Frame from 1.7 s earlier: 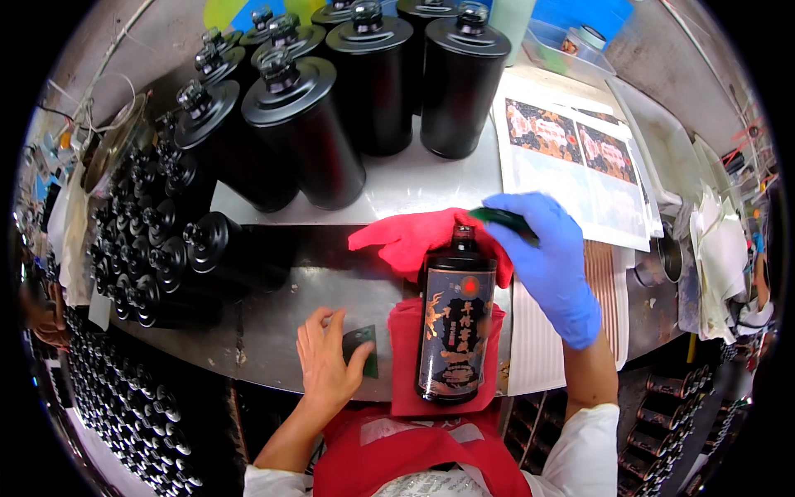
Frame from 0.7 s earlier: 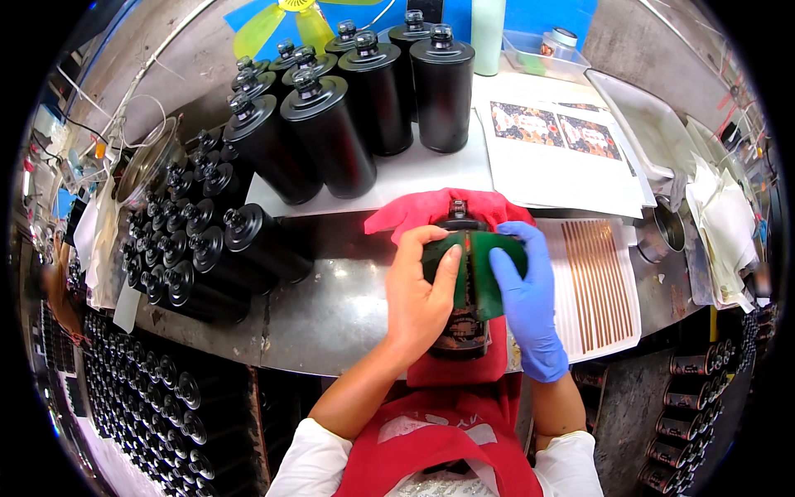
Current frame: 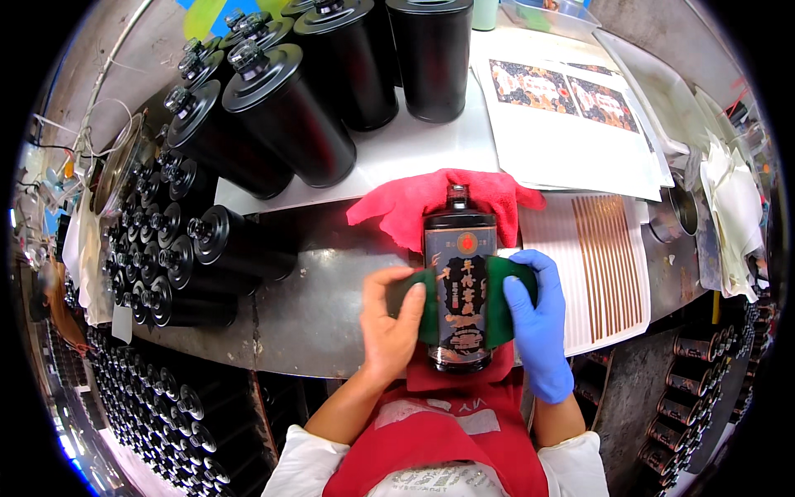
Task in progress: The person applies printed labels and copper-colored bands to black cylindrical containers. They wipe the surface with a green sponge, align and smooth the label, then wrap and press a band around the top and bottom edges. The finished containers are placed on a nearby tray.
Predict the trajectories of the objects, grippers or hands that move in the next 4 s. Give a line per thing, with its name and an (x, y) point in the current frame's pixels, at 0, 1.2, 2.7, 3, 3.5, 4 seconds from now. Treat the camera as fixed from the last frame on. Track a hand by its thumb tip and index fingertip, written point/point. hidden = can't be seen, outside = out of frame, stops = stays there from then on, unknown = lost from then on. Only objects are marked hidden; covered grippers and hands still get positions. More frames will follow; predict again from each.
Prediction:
large green squeegee: (507, 296) (517, 259) (471, 286) (505, 266) (457, 327) (466, 325)
small rounded green squeegee: (416, 304) (370, 309) (363, 319) stops
left hand: (423, 288)/(407, 270) (363, 298)/(355, 290) (447, 356)/(432, 331) (461, 359)/(426, 319) (463, 355)/(434, 301) (471, 366)/(432, 305)
right hand: (506, 281)/(514, 258) (512, 264)/(529, 237) (487, 301)/(490, 291) (500, 278)/(515, 259) (472, 357)/(456, 351) (472, 326)/(472, 307)

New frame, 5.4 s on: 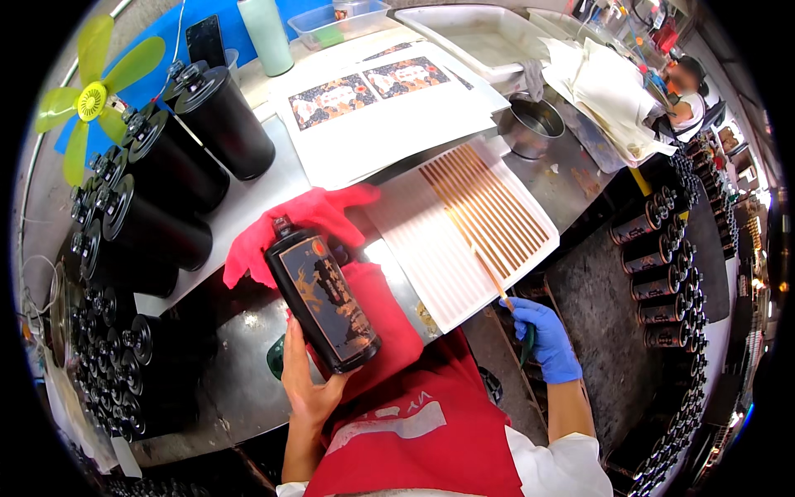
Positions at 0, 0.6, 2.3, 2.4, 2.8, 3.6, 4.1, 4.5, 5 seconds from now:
black bottle with printed label: (323, 301) (320, 296) (320, 296) (320, 296) (320, 296) (329, 306) (336, 295) (341, 305) (339, 303)
large green squeegee: (527, 343) (543, 386) (463, 219) (463, 220) (461, 222) (426, 244) (421, 228) (405, 249) (378, 258)
copper-colored band: (489, 273) (462, 380) (353, 227) (352, 227) (353, 229) (331, 246) (321, 233) (319, 248) (303, 251)
left hand: (355, 364)/(293, 321) (439, 355)/(455, 314) (283, 260)/(275, 262) (282, 259)/(274, 260) (283, 254)/(269, 262) (372, 376)/(303, 317) (370, 343)/(370, 312) (376, 369)/(332, 333) (392, 361)/(342, 314)
right hand: (516, 311)/(508, 300) (487, 379)/(489, 367) (439, 181)/(440, 184) (439, 181)/(440, 184) (437, 186)/(438, 189) (389, 211)/(393, 214) (384, 189)/(387, 187) (364, 217)/(368, 221) (331, 233)/(336, 234)

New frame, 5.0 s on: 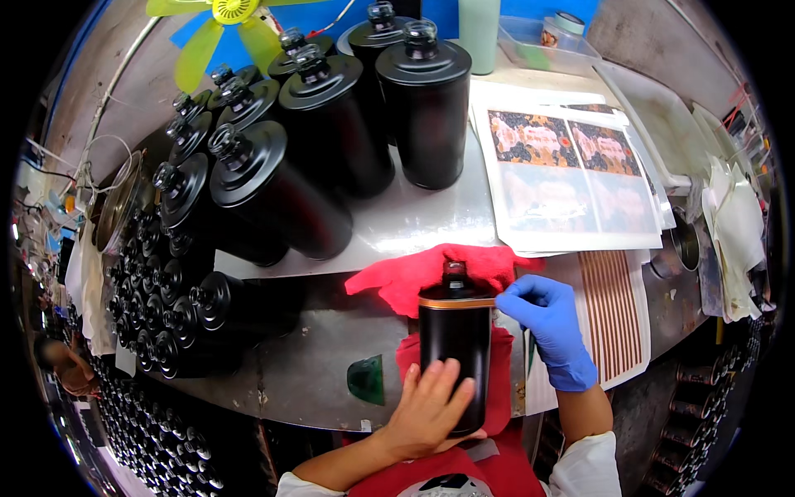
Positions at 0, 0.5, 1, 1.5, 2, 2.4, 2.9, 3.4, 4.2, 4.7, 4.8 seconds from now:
large green squeegee: (532, 349) (518, 351) (531, 348) (527, 363) (527, 356) (546, 341) (508, 311) (516, 311) (478, 307) (482, 309) (500, 315)
copper-colored band: (457, 303) (451, 306) (455, 307) (455, 304) (467, 308) (466, 309) (447, 302) (457, 300) (434, 299) (437, 301) (449, 302)
left hand: (482, 432)/(466, 380) (488, 433)/(475, 380) (463, 454)/(440, 372) (438, 355)/(381, 291) (454, 296)/(406, 237) (455, 303)/(411, 238) (516, 425)/(454, 356) (456, 445)/(411, 346) (484, 430)/(476, 384) (475, 430)/(463, 381) (466, 436)/(440, 377)
right hand: (498, 301)/(499, 301) (484, 301)/(489, 302) (505, 297)/(508, 297) (497, 313)/(494, 305) (500, 308)/(497, 307) (559, 281)/(534, 292) (507, 309)/(516, 266) (517, 302)/(525, 275) (490, 306)/(501, 271) (491, 306)/(502, 274) (503, 303)/(512, 276)

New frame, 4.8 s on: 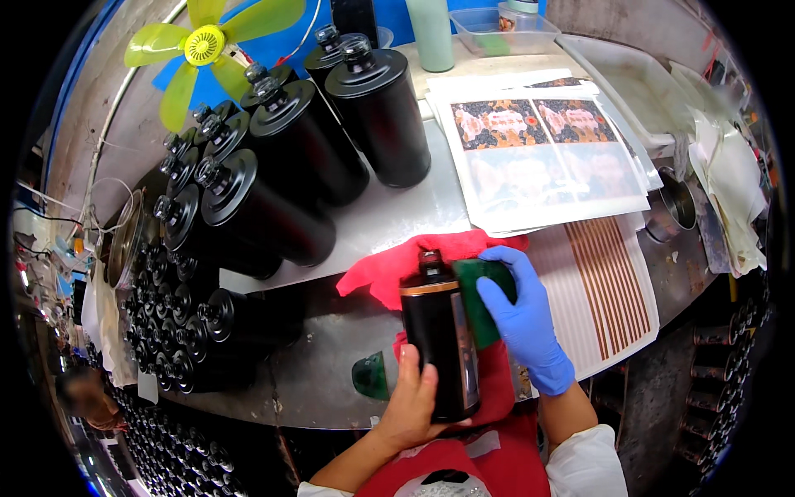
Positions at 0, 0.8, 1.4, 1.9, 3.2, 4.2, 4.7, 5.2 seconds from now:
large green squeegee: (482, 296) (591, 393) (600, 448) hidden (621, 411) (591, 390) (558, 407) (524, 433)
copper-colored band: (430, 288) (427, 277) (433, 276) stops
copper-colored band: hidden hidden (585, 369) (543, 459) (506, 400) (515, 390) (496, 399) (459, 414)
left hand: (471, 422)/(432, 362) (442, 396)/(395, 349) (469, 439)/(423, 391) (494, 473)/(488, 473) (428, 401)/(416, 374) (478, 413)/(450, 365) (467, 402)/(469, 367) (471, 416)/(423, 364)
right hand: (482, 283)/(489, 256) (607, 353)/(602, 359) (602, 410)/(594, 400) (592, 453)/(592, 420) (609, 369)/(615, 337) (568, 361)/(569, 335) (533, 378)/(534, 351) (493, 403)/(491, 374)

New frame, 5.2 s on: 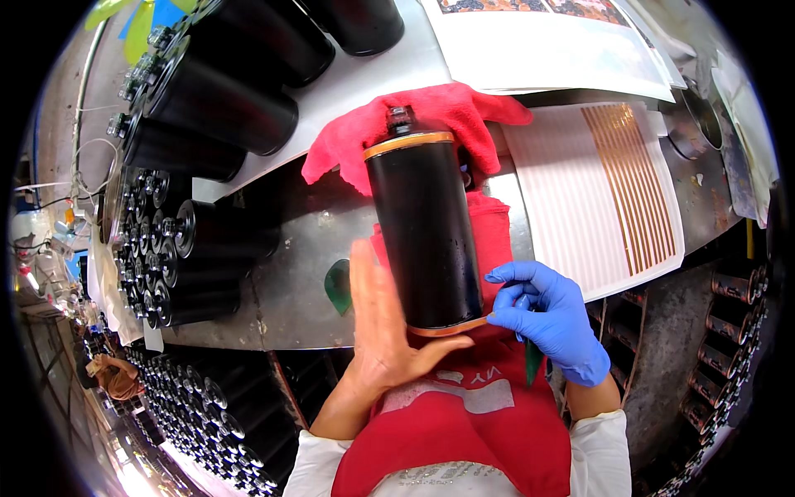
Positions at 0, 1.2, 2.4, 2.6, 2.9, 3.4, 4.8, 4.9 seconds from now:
large green squeegee: (532, 360) (511, 360) (531, 338) (488, 343) (508, 323) (501, 324) (480, 338) (505, 322)
left hand: (465, 333)/(396, 255) (446, 325)/(396, 244) (459, 319)/(430, 253) (454, 307)/(427, 244) (419, 315)/(372, 245) (428, 312)/(365, 242) (451, 309)/(408, 250) (449, 315)/(400, 248)
right hand: (493, 316)/(491, 277) (475, 311)/(481, 277) (520, 330)/(536, 300) (480, 342)/(495, 308) (506, 315)/(520, 286) (502, 313)/(519, 283) (481, 334)/(493, 303) (504, 308)/(514, 284)

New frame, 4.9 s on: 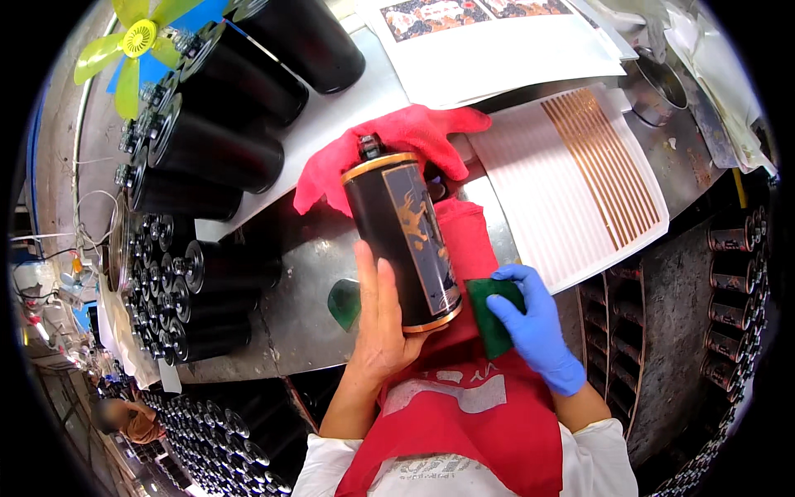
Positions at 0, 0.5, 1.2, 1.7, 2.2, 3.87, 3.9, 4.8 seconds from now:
black bottle with printed label: (401, 239) (393, 249) (584, 361) (703, 410) (719, 373) hidden hidden hidden
large green squeegee: (494, 313) (393, 166) (655, 430) (703, 419) (714, 404) (583, 28) (585, 35) (480, 236)
copper-colored band: (379, 162) (352, 181) (651, 394) hidden hidden hidden hidden hidden
plain black bottle: (215, 148) (215, 148) hidden hidden hidden (408, 236) (413, 234) (401, 225)
printed decorative label: (524, 6) (524, 6) (524, 6) (524, 6) hidden outside outside (427, 265)
left hand: (440, 314)/(382, 257) (419, 305)/(362, 259) (483, 339)/(502, 302) (497, 164)/(535, 106) (226, 92)/(189, 77) (420, 262)/(350, 207) (433, 265)/(361, 211) (366, 225)/(370, 226)
right hand: (491, 300)/(497, 277) (359, 161)/(367, 150) (678, 394)/(679, 380) (720, 415)/(714, 421) (722, 400)/(729, 401) outside outside (421, 197)/(427, 198)

